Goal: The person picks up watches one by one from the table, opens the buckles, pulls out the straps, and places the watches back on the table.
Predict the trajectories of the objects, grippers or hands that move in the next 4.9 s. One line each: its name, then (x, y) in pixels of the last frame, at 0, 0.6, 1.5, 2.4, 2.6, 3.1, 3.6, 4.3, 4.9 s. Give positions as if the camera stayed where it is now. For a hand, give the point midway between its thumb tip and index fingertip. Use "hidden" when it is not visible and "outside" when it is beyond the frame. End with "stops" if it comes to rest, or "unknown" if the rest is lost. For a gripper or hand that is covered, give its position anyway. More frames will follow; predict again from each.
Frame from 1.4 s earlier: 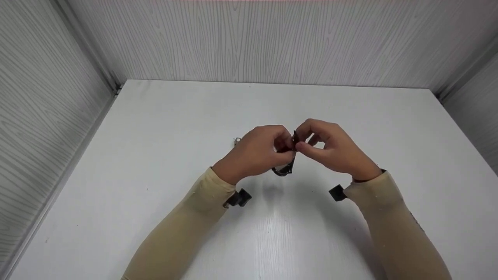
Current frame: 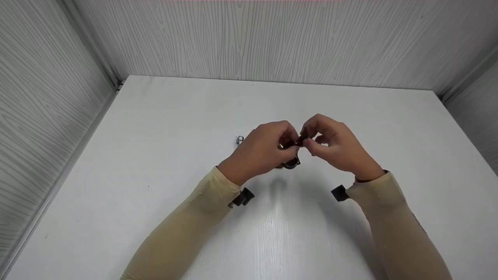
dark round watch with dark strap: (294, 154) (294, 150) (295, 151) (299, 153) (299, 148) (298, 145) stops
left hand: (292, 144) (289, 148) (290, 149) (293, 140) (293, 133) (299, 123) (297, 126) (296, 126) (288, 117)

